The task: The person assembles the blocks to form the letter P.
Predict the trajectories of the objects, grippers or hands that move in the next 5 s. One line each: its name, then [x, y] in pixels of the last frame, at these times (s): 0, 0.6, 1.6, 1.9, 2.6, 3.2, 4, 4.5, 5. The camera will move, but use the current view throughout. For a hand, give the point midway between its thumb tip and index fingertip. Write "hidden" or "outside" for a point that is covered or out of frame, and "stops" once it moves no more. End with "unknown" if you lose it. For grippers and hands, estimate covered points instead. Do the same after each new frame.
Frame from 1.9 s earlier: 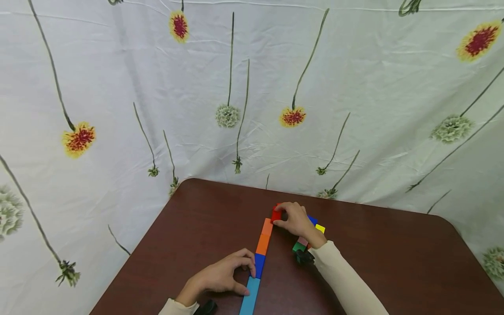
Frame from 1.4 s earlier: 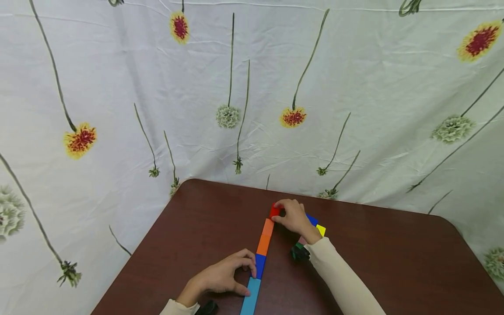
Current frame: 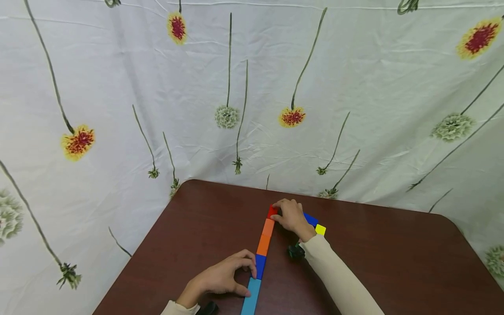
right hand: [261, 211] [260, 211] [273, 207] [277, 207] [281, 209] stops

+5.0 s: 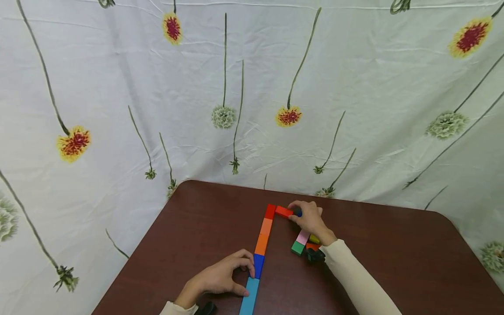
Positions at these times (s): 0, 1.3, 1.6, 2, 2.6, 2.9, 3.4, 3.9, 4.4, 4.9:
right hand: [278, 212] [293, 220] [291, 219] [284, 217] [281, 215] [281, 214] [287, 216] [287, 215] [295, 220] [305, 230]

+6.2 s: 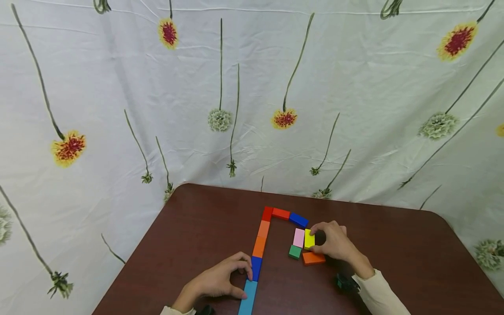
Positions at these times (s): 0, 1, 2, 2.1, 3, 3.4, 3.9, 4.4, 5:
pink block: [298, 237] [298, 237] [299, 238] [297, 238] [295, 248] [295, 248] [296, 253] [302, 255] [306, 255]
small green block: [295, 252] [295, 252] [295, 252] [294, 253] [286, 259] [284, 259] stops
right hand: [300, 242] [301, 240] [290, 242] [289, 243] [286, 250] [285, 249] [285, 254] [291, 256] [295, 256]

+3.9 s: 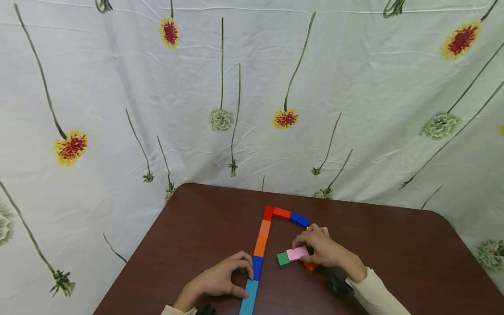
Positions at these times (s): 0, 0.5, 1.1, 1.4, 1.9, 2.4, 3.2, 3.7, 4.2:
pink block: [297, 253] [303, 254] [307, 255] stops
long orange block: [311, 266] [311, 266] [311, 266] [311, 266] [311, 266] [311, 266] [311, 266] [326, 269] [328, 275]
right hand: [286, 254] [292, 255] [296, 255] [297, 256] [298, 255] [298, 255] [298, 255] [307, 263] [314, 269]

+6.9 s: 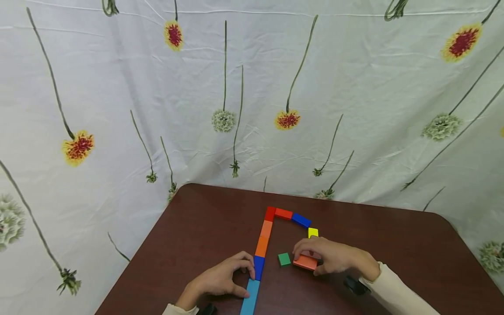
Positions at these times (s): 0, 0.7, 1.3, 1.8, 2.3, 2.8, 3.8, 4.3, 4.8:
small green block: [284, 259] [284, 259] [273, 256] stops
long orange block: [306, 262] [301, 259] [290, 255] [288, 253] stops
right hand: [295, 267] [292, 263] [280, 259] [276, 256] [282, 253] [292, 256] [285, 255] [286, 256] [279, 254]

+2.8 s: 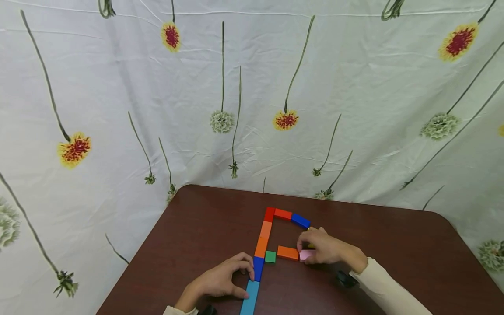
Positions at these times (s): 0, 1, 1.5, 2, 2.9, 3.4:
pink block: [307, 255] [304, 253] [305, 254] [309, 252] [317, 249] hidden
right hand: [292, 256] [285, 256] [286, 257] [278, 255] [264, 258] [266, 254]

